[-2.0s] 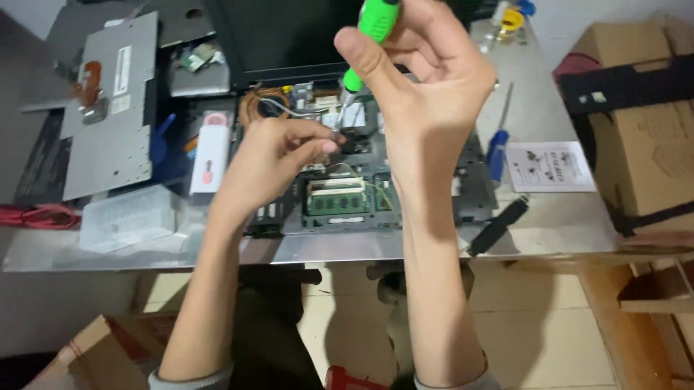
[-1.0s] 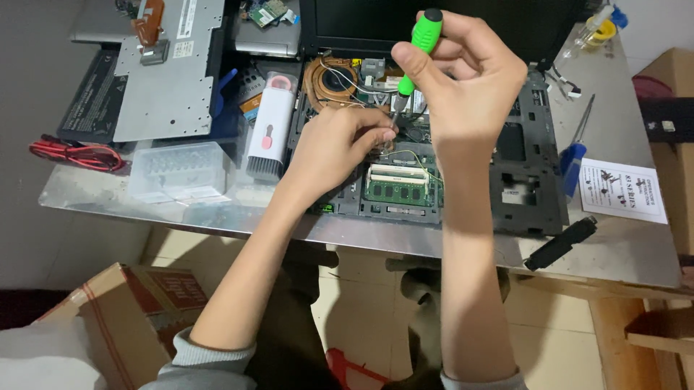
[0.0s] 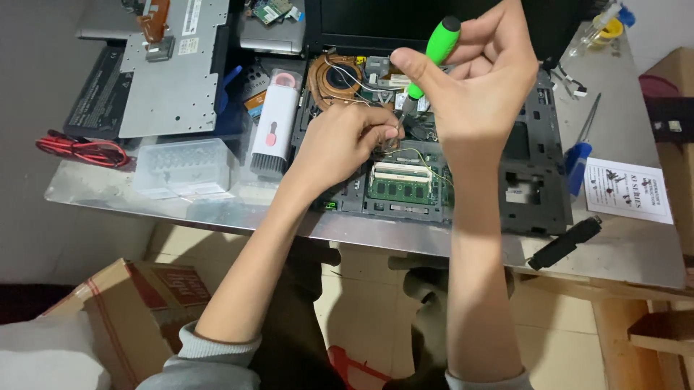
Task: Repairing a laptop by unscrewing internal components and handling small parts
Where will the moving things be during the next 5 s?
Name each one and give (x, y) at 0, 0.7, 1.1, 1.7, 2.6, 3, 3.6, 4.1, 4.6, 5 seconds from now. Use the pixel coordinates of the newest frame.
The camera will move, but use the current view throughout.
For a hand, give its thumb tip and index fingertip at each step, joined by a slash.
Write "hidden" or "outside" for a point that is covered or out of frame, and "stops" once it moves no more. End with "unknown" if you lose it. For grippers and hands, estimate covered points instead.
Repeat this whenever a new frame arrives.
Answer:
green-handled screwdriver: (418, 87) (416, 90) (418, 91) (437, 97) (409, 91) stops
left hand: (392, 129)/(396, 138) (390, 131)/(395, 131) (404, 131)/(396, 131) (419, 124)/(395, 142) (406, 120)/(402, 135) (401, 120)/(401, 135) (404, 119)/(398, 138) (401, 124)/(403, 141) (404, 119)/(418, 103) (392, 117)/(413, 125)
right hand: (399, 48)/(460, 48) (399, 51)/(445, 51) (424, 53)/(420, 45) (427, 42)/(442, 47) (413, 40)/(429, 16) (410, 39)/(434, 20) (410, 41)/(433, 21) (409, 44)/(438, 30) (414, 40)/(415, 21) (412, 38)/(425, 29)

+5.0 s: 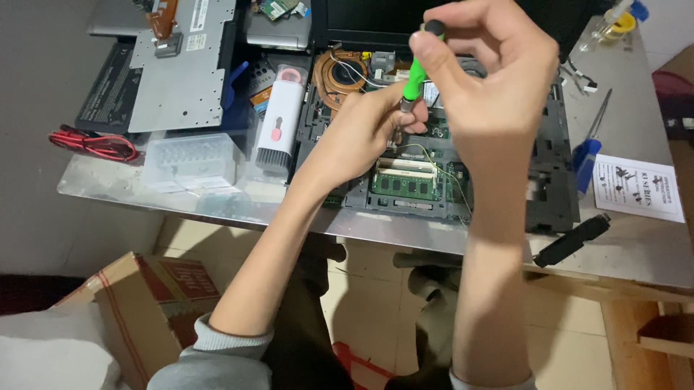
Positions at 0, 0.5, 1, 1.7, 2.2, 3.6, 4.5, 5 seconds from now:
left hand: (396, 112)/(418, 120) (410, 121)/(397, 139) (406, 124)/(395, 138) (405, 130)/(392, 139) (407, 128)/(385, 132) (416, 120)/(402, 136) (401, 114)/(406, 111) (412, 120)/(415, 113)
right hand: (416, 31)/(430, 21) (402, 29)/(451, 46) (412, 27)/(455, 29) (429, 44)/(429, 20) (415, 32)/(413, 15) (425, 30)/(440, 22) (420, 39)/(393, 24) (422, 44)/(394, 33)

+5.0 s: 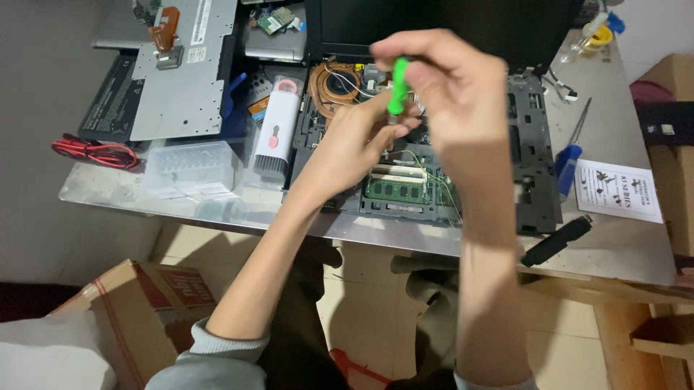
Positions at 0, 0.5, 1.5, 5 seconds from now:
green-handled screwdriver: (397, 101) (414, 99) (403, 95) outside
left hand: (403, 127)/(405, 121) (416, 128)/(390, 131) (409, 126)/(386, 130) (509, 30)/(480, 84)
right hand: (408, 58)/(383, 49) (406, 43)/(423, 4) (389, 55)/(408, 10) outside

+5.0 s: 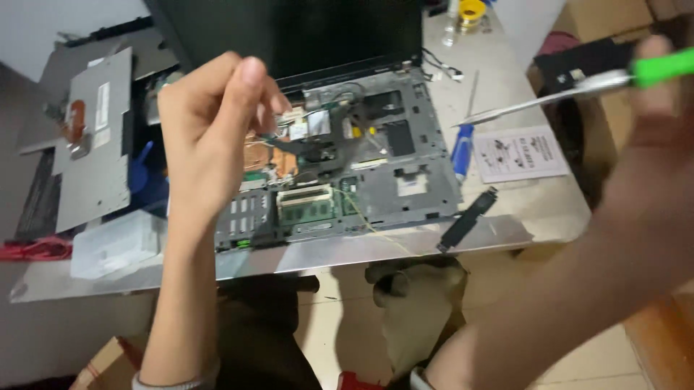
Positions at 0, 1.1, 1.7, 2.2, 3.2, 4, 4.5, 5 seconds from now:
green-handled screwdriver: (640, 74) outside outside (114, 171) (161, 175) stops
white and pink cleaning brush: (197, 173) (197, 173) (197, 173) (197, 173) (203, 158) (296, 79) (242, 56) (318, 100)
small silver metal bracket: hidden (288, 177) (283, 130) (334, 78) (368, 41) hidden hidden hidden
left hand: (263, 67)/(284, 112) (158, 117)/(186, 114) (188, 122)/(210, 118) (255, 146)/(259, 154) (217, 147)/(194, 159) (317, 115)/(279, 103) (273, 49)/(219, 44) (338, 104)/(317, 105)
right hand: (612, 54)/(663, 12) (302, 176)/(296, 175) (292, 139)/(291, 134) (337, 96)/(344, 58) (374, 69)/(371, 46) (358, 63)/(314, 77) (363, 95)/(347, 99) (384, 91)/(367, 97)

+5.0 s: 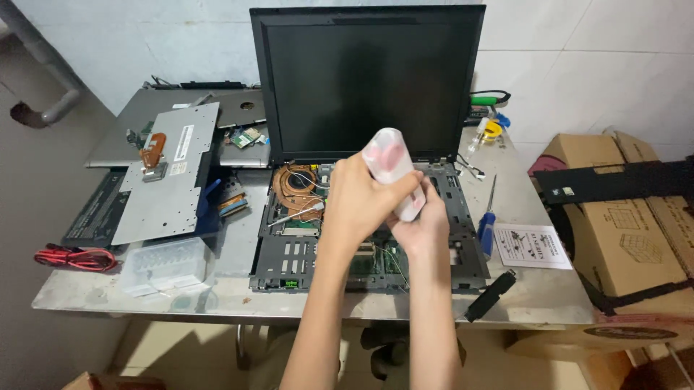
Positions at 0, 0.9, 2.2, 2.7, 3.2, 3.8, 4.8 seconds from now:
white and pink cleaning brush: (396, 173) (406, 166) (405, 168) (413, 175) (432, 185) (381, 171) (434, 189)
left hand: (415, 179)/(393, 176) (438, 182)/(409, 169) (436, 180)/(409, 170) (443, 191)/(417, 162) (458, 203)/(437, 171) (408, 182)/(382, 186) (454, 208)/(441, 172)
right hand: (424, 173)/(409, 175) (439, 176)/(410, 175) (435, 174)/(412, 168) (426, 170)/(403, 172) (431, 170)/(405, 171) (411, 183)/(404, 179) (451, 171)/(419, 155)

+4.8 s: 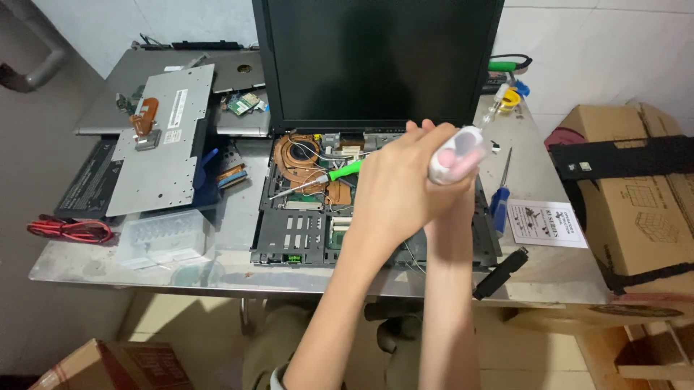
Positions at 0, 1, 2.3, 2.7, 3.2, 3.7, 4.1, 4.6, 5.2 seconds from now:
white and pink cleaning brush: (455, 158) (416, 134) (413, 160) (401, 142) (409, 139) (393, 134) (323, 133) (239, 189) (224, 176)
small silver metal bracket: hidden hidden hidden hidden hidden (431, 150) (426, 145) (480, 159) (538, 192)
left hand: (471, 181)/(458, 141) (453, 147)/(429, 115) (441, 185)/(419, 168) (441, 162)/(427, 133) (444, 140)/(420, 117) (430, 137)/(408, 121) (350, 114)/(325, 143) (258, 155)/(229, 182) (236, 140)/(208, 168)
right hand: (466, 141)/(432, 123) (475, 135)/(421, 116) (452, 145)/(430, 129) (442, 146)/(425, 135) (444, 141)/(419, 129) (446, 135)/(417, 122) (440, 140)/(429, 140) (495, 155)/(493, 154) (550, 195)/(557, 187)

